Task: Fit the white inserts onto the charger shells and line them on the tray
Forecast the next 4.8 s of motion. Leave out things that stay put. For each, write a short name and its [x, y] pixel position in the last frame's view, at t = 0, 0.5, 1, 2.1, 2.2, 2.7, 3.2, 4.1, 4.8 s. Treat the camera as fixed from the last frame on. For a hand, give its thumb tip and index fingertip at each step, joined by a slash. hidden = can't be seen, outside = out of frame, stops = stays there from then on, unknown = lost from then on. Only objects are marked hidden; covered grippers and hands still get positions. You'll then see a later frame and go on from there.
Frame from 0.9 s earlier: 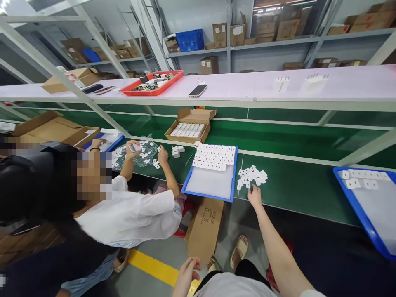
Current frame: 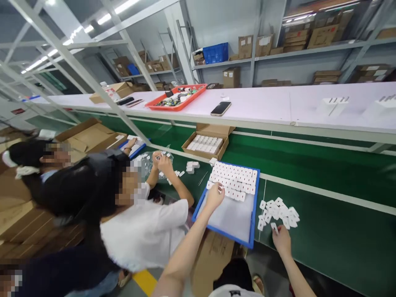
white slotted insert cap: [274, 227] hidden hidden [258, 220] [261, 222] [266, 226] [273, 210] [249, 209] [249, 209]
white charger shell: hidden hidden [206, 144] [243, 209] [244, 211] [249, 214] [250, 209] stops
left hand: [223, 191]/[221, 189] [215, 148]/[211, 148] [214, 143]/[211, 143] [242, 199]/[252, 201] [248, 203]/[256, 206] [253, 209]/[264, 211] [245, 201]/[258, 207] [243, 193]/[258, 201] [247, 201]/[258, 205]

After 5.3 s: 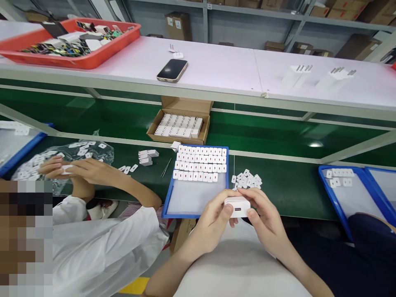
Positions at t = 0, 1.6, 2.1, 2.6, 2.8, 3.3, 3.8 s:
white slotted insert cap: [238, 209] hidden hidden [243, 194] [242, 200] [240, 212] [235, 218]
white charger shell: [238, 206] hidden hidden [243, 189] [242, 197] [239, 208] [234, 214]

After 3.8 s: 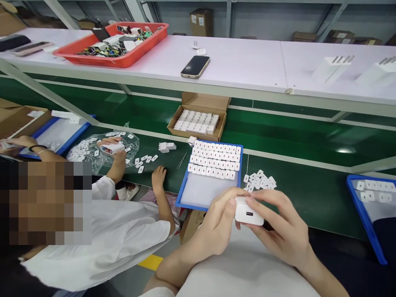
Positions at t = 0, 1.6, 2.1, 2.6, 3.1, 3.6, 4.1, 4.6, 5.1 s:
white slotted insert cap: [249, 214] [296, 229] hidden hidden [300, 224] [266, 189] [242, 205] [235, 206] [234, 209]
white charger shell: [248, 210] [248, 213] [250, 208] [249, 205] [245, 205] [242, 200] [241, 202] [235, 203] [234, 205]
left hand: [233, 197]/[252, 199] [238, 208]/[252, 199] [241, 208]/[251, 195] [241, 206]/[251, 195] [234, 197]/[248, 195] [234, 191]/[246, 193] [226, 191]/[247, 193] [230, 198]/[242, 196] [232, 204]/[242, 196]
right hand: [252, 219]/[250, 200] [308, 224]/[298, 224] [258, 222]/[250, 210] [254, 222]/[249, 210] [313, 192]/[310, 217] [275, 186]/[275, 193] [247, 212]/[241, 203] [246, 212]/[246, 192] [242, 210]/[240, 200]

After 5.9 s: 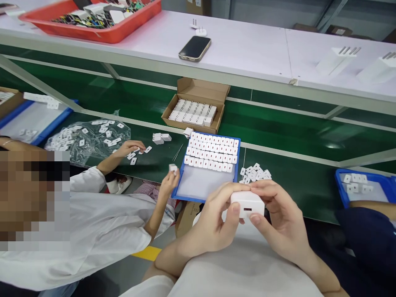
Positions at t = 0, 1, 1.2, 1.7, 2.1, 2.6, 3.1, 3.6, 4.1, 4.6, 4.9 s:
white slotted insert cap: [248, 210] [254, 200] [253, 211] [252, 218] [253, 208] [250, 195] [248, 193] [240, 188] [241, 196] [236, 193] [221, 191]
white charger shell: [247, 204] [252, 194] [251, 195] [249, 199] [250, 193] [249, 190] [247, 186] [239, 184] [240, 189] [236, 190] [220, 188]
left hand: [241, 204]/[256, 193] [255, 208]/[258, 182] [252, 219]/[254, 180] [251, 233]/[246, 185] [253, 215]/[249, 181] [243, 200]/[245, 177] [242, 192]/[246, 174] [235, 179]/[239, 177] [236, 190]/[240, 179] [232, 185]/[234, 182] [218, 184]/[222, 183]
right hand: [251, 216]/[254, 196] [258, 204]/[256, 187] [257, 216]/[261, 187] [260, 217]/[260, 193] [259, 209]/[259, 188] [257, 199]/[255, 184] [254, 194]/[254, 183] [245, 185]/[247, 181] [248, 195]/[248, 187] [244, 200]/[237, 191] [230, 195]/[221, 188]

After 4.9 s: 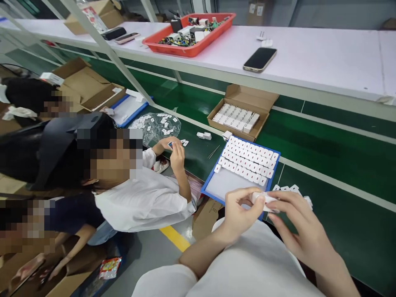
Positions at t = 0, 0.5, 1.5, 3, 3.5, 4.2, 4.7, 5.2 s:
white slotted insert cap: [264, 205] [207, 203] [240, 202] [234, 220] [196, 216] [242, 198] [255, 196] [261, 199]
white charger shell: [264, 201] [206, 201] [235, 190] [231, 214] [195, 214] [242, 198] [254, 198] [260, 202]
metal tweezers: [213, 152] [215, 147] [255, 197] [245, 147] hidden hidden hidden hidden
left hand: [263, 197]/[264, 196] [200, 199]/[203, 194] [235, 197]/[231, 181] [226, 212]/[225, 199] [188, 213]/[192, 206] [239, 190]/[243, 196] [253, 189]/[257, 198] [263, 211]/[264, 198]
right hand: [273, 212]/[267, 202] [207, 161]/[208, 157] [283, 213]/[267, 203] [251, 158]/[249, 156] [199, 153]/[201, 153] [244, 206]/[242, 196] [257, 202]/[256, 192] [260, 201]/[260, 195]

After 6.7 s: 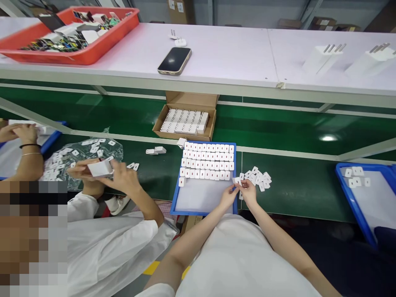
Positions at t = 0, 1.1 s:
white slotted insert cap: [237, 180] [231, 175]
white charger shell: [237, 182] [231, 177]
left hand: [238, 188]/[237, 185] [189, 191]/[190, 189]
right hand: [238, 182]/[240, 183] [233, 174]/[234, 176]

